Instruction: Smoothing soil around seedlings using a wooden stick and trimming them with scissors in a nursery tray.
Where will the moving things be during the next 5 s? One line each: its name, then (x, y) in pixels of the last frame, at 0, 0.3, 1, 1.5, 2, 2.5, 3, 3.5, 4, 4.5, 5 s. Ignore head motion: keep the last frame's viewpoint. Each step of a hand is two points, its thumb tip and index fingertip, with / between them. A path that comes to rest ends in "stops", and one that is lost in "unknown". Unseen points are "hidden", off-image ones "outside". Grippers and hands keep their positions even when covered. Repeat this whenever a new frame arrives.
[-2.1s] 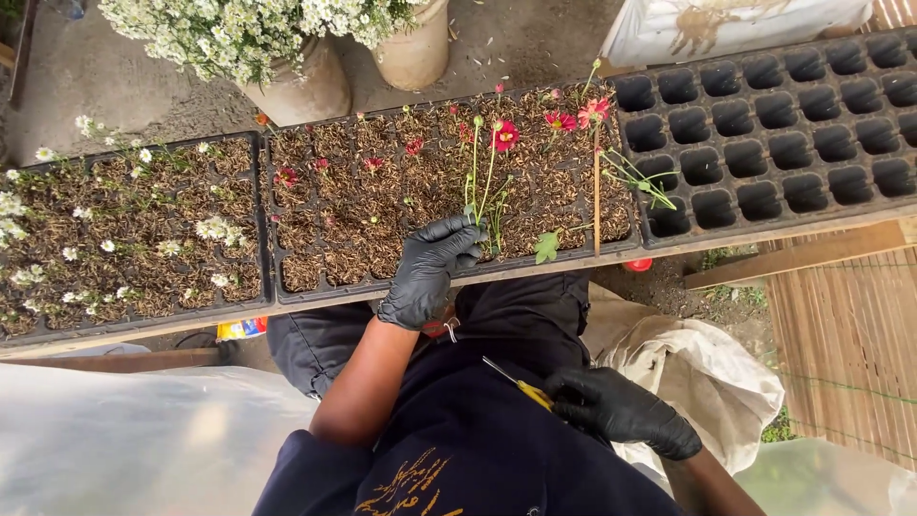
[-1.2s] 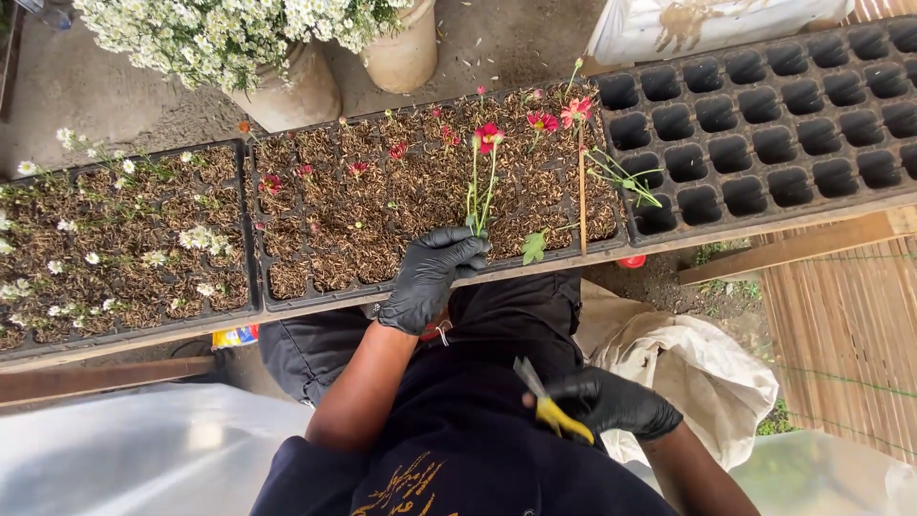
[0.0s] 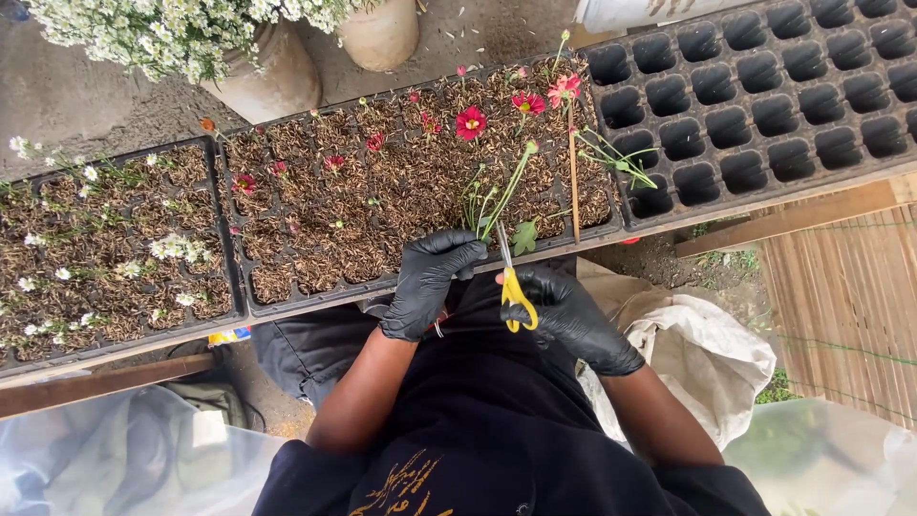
yellow-handled scissors: (512, 284) (500, 283) (499, 286) (501, 283) (499, 281) (500, 281) (504, 278) (507, 275) (512, 268) (498, 271) (501, 270)
right hand: (498, 311)/(498, 276) (488, 310)/(497, 274) (484, 314)/(498, 274) (486, 306)/(498, 276) (488, 306)/(497, 277) (486, 302)/(498, 270) (485, 300)/(496, 269) (486, 292)/(500, 261) (494, 291)/(506, 261) (495, 293)/(503, 257) (500, 286)/(505, 251)

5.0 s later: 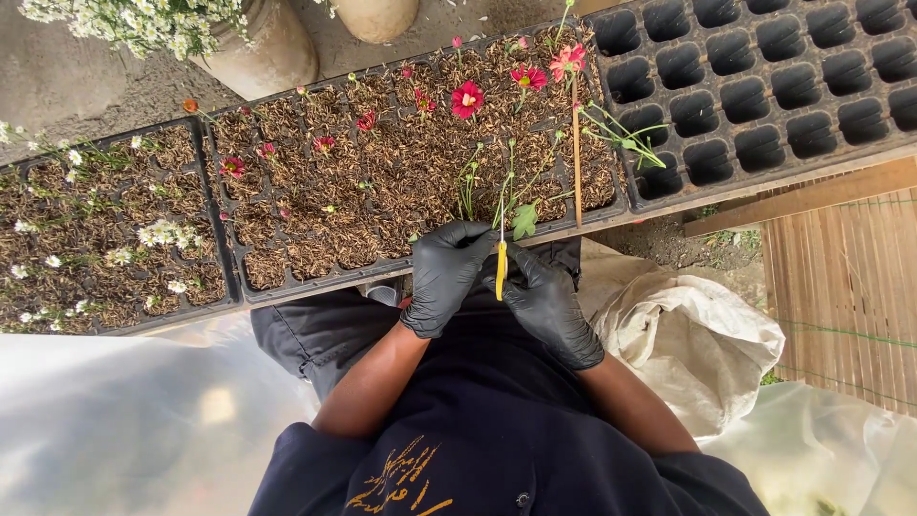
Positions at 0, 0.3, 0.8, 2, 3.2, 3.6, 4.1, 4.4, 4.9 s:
yellow-handled scissors: (502, 257) (504, 256) (501, 257) (502, 276) (497, 269) (498, 277) (497, 262) stops
green flower cutting with bud: (504, 201) (505, 200) (503, 202) (490, 195) (491, 186) (490, 182) (502, 190) stops
left hand: (497, 231)/(492, 226) (494, 232)/(492, 226) (491, 229)/(492, 223) (478, 222)/(470, 213) (479, 222)/(477, 218) (478, 220)/(474, 218) (493, 227)/(489, 224) stops
right hand: (500, 274)/(506, 237) (502, 271)/(509, 237) (497, 273)/(502, 241) (490, 296)/(502, 258) (480, 292)/(487, 253) (484, 296)/(494, 255) (482, 279)/(495, 241) stops

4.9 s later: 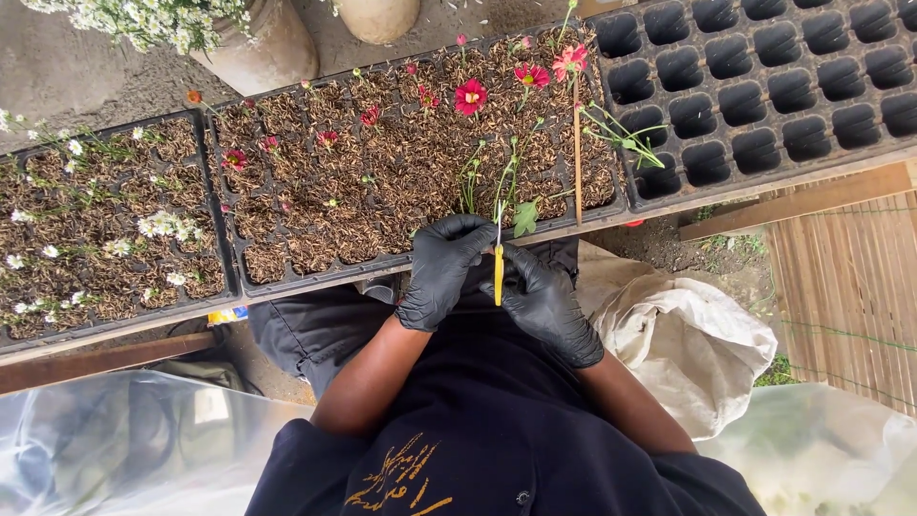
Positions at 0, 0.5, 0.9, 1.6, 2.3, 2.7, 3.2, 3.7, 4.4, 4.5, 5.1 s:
yellow-handled scissors: (499, 257) (500, 259) (503, 259) (511, 260) (728, 115) (712, 125) stops
thin wooden stick: (577, 152) (577, 152) (577, 152) (577, 152) (577, 152) (577, 152) (577, 152) (577, 152) (577, 152) (577, 144) (597, 179)
green flower cutting with bud: (503, 185) (509, 193) (513, 194) (504, 190) (424, 222) (403, 230) (459, 236) (434, 259) (381, 261) (371, 259) (355, 256)
left hand: (497, 224)/(493, 223) (500, 232)/(498, 228) (502, 232)/(501, 230) (494, 231)/(491, 227) (421, 260)/(418, 262) (404, 266)/(398, 264) (450, 264)/(443, 261) (438, 269)/(434, 253) (399, 256)/(391, 246) (389, 256)/(379, 247) (373, 253)/(361, 245)
right hand: (480, 274)/(494, 239) (487, 274)/(496, 237) (488, 274)/(500, 237) (489, 276)/(504, 243) (731, 119)/(749, 128) (701, 148)/(720, 122) (440, 266)/(447, 245) (437, 277)/(433, 274) (570, 203)/(588, 205) (578, 198)/(591, 204) (624, 243)/(624, 235)

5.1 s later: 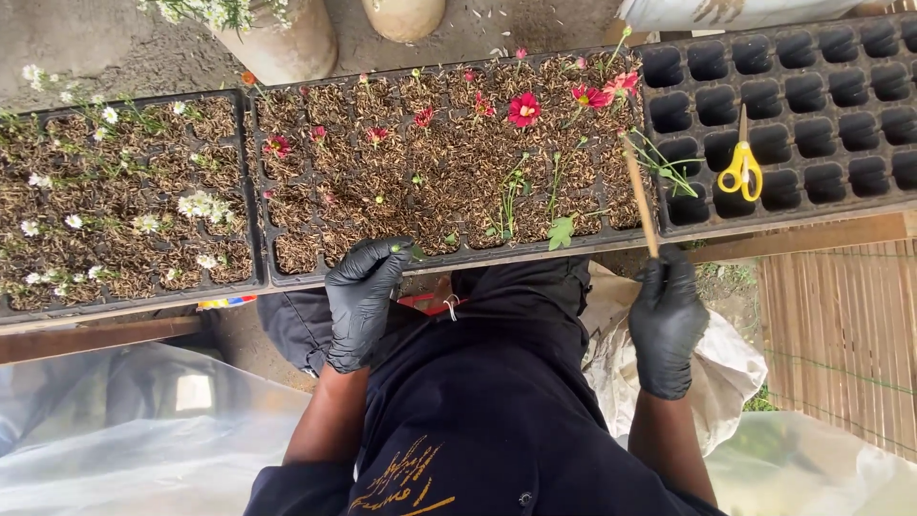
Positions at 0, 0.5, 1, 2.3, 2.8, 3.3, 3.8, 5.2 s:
thin wooden stick: (640, 198) (515, 245) (436, 272) (431, 267) (434, 263) (434, 266) (433, 265) (415, 267)
green flower cutting with bud: (400, 251) (401, 256) (432, 265) (427, 260) (431, 257) (432, 260) (430, 258) (415, 260)
branched green sprig: (512, 198) (512, 198) (512, 198) (675, 157) (668, 140) (670, 155) hidden hidden
long thin green stem: (557, 176) (557, 176) (557, 176) (557, 176) (557, 176) (562, 170) (662, 131) hidden
left hand: (417, 249)/(407, 240) (422, 255)/(412, 248) (446, 270)/(440, 261) (449, 267)/(439, 256) (452, 264)/(442, 255) (451, 266)/(440, 255) (451, 263)/(441, 254) (433, 264)/(423, 257)
right hand: (656, 262)/(658, 254) (562, 286)/(555, 274) (481, 277)/(489, 263) (674, 178)/(686, 184) (636, 163)/(641, 146) (542, 182)/(572, 179) (651, 160)/(667, 158) (514, 154)/(516, 155)

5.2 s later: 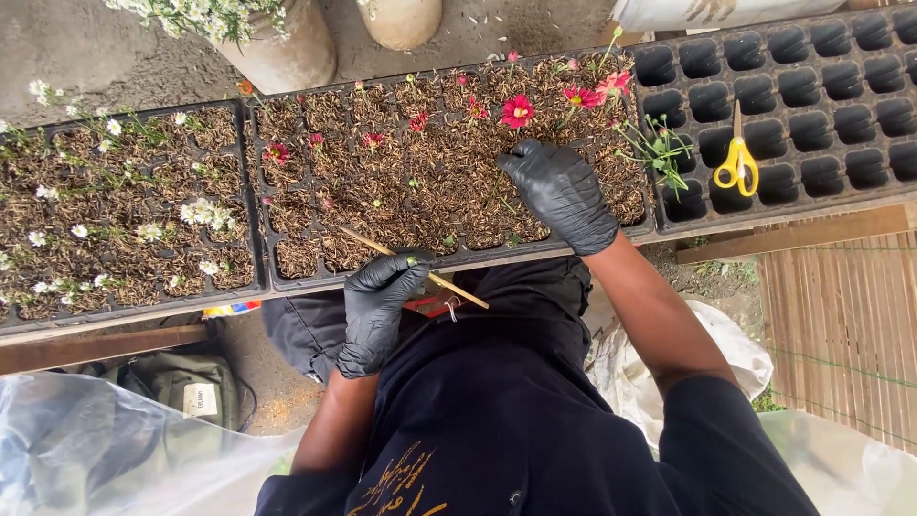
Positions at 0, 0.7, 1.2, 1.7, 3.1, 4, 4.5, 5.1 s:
thin wooden stick: (413, 267) (423, 266) (425, 265) (416, 264) (419, 258) (521, 266) (532, 233) (477, 229)
green flower cutting with bud: (413, 261) (424, 259) (425, 260) (418, 260) (422, 255) (482, 270) (441, 268) (441, 266)
left hand: (431, 264)/(421, 257) (443, 262)/(432, 256) (446, 265)/(435, 257) (444, 266)/(434, 257) (439, 258)/(431, 249) (498, 270)/(494, 258) (458, 265)/(455, 256) (454, 263)/(450, 256)
right hand: (509, 154)/(511, 155) (630, 142)/(639, 140) (581, 179)/(588, 174) (518, 207)/(522, 201) (656, 212)/(652, 212) (567, 276)/(550, 264) (557, 255)/(559, 238) (498, 289)/(485, 273)

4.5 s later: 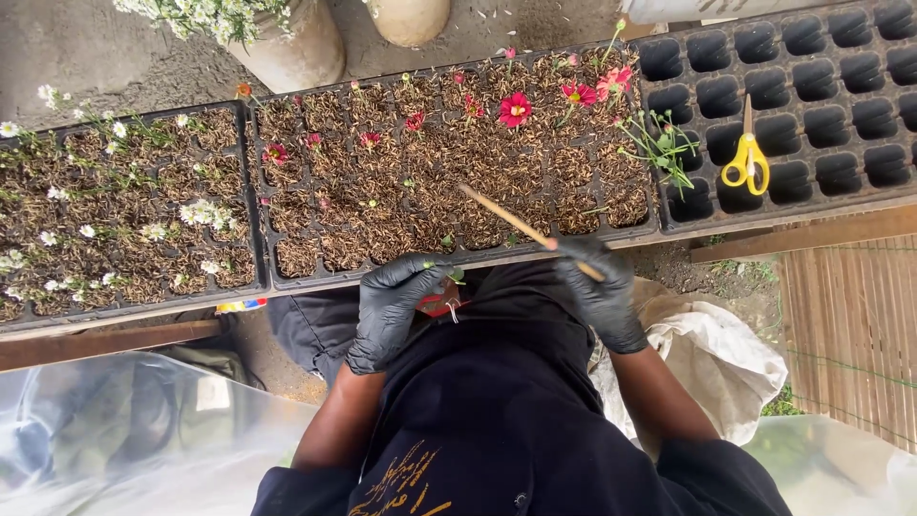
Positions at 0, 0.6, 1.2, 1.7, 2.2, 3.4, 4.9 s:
thin wooden stick: (530, 232) (474, 228) (460, 236) (484, 240) (490, 228) (480, 198) (559, 157)
right hand: (556, 255)/(557, 238) (496, 289)/(482, 273) (482, 296)/(473, 276) (504, 298)/(494, 279) (510, 289)/(501, 267) (497, 255)/(489, 235) (618, 162)/(599, 159)

